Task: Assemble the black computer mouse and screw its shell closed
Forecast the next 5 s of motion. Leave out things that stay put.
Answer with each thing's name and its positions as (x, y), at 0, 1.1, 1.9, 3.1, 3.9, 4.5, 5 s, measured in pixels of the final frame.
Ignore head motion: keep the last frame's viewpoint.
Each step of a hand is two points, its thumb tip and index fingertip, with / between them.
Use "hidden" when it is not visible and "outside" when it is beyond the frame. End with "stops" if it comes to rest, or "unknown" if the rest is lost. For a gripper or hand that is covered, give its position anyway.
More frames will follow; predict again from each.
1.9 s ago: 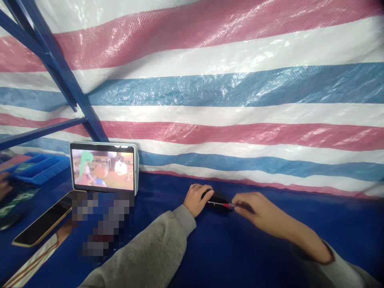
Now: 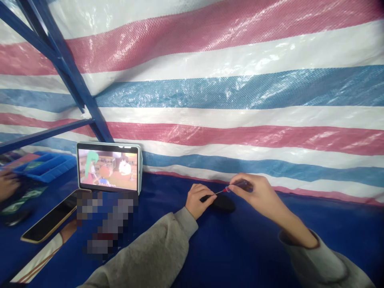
black computer mouse: (220, 202) (222, 202) (223, 203) (228, 205) stops
small red-collared screwdriver: (231, 187) (240, 182) (239, 189) (242, 195) (243, 195) (243, 189) (243, 190)
left hand: (217, 196)/(216, 197) (226, 214)/(226, 197) (225, 214)/(227, 198) (220, 212)/(230, 199) (222, 212)/(232, 204) stops
right hand: (231, 185)/(231, 189) (237, 179)/(242, 186) (236, 181)/(235, 181) (236, 183)/(240, 190) (238, 184)/(240, 187) (239, 182)/(239, 183) (241, 182)/(238, 182)

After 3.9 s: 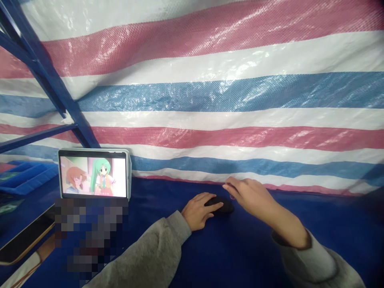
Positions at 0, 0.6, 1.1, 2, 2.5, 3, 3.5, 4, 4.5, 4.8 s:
black computer mouse: (219, 205) (219, 205) (218, 204) (219, 205) (219, 204) (219, 205) (216, 203) (212, 201) (213, 204) (215, 204)
small red-collared screwdriver: (232, 195) (232, 189) (232, 190) (232, 192) (233, 193) (233, 189) (224, 215) (210, 228) stops
left hand: (214, 213)/(223, 204) (215, 214)/(222, 204) (214, 214)/(222, 203) (215, 214)/(223, 204) (214, 214)/(222, 204) (214, 214)/(222, 204) (211, 211)/(218, 197) (209, 199)/(212, 192) (208, 203)/(210, 199) (208, 202)/(210, 203)
right hand: (227, 185)/(229, 187) (228, 183)/(228, 184) (230, 182)/(228, 182) (228, 183)/(229, 185) (232, 184)/(232, 187) (228, 184)/(228, 183) (231, 210)/(223, 211) (221, 219)/(216, 212) (218, 208)/(216, 198) (219, 208)/(216, 197)

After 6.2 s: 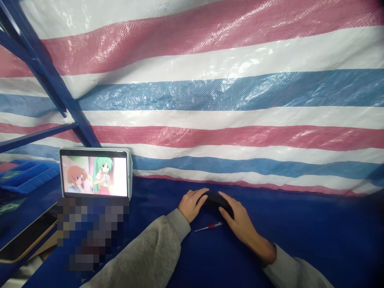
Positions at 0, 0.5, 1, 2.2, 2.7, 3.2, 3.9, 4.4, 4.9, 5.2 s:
small red-collared screwdriver: (211, 226) (211, 226) (230, 198) (230, 188) (231, 190) (229, 196) hidden hidden hidden hidden
left hand: (206, 197)/(209, 190) (212, 210)/(216, 196) (213, 210)/(216, 196) (213, 212)/(219, 200) (215, 212)/(219, 200) (215, 213)/(219, 200) (213, 211)/(221, 200) stops
right hand: (222, 207)/(219, 193) (224, 219)/(223, 221) (229, 199)/(229, 201) (229, 185)/(229, 192) (229, 185)/(229, 191) (231, 186)/(223, 185) (233, 186)/(222, 181) stops

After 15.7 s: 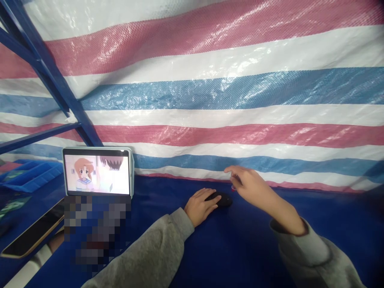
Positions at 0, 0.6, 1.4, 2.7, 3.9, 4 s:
small red-collared screwdriver: (233, 186) (218, 222) (214, 224) stops
left hand: (216, 205)/(221, 197) (211, 203)/(214, 189) (213, 207)/(213, 191) (205, 192)/(205, 179) (212, 200)/(214, 192) (212, 198)/(213, 190)
right hand: (233, 177)/(224, 173) (229, 223)/(216, 220) (219, 209)/(215, 194) (225, 195)/(221, 185) (220, 202)/(218, 189) (220, 200)/(218, 188)

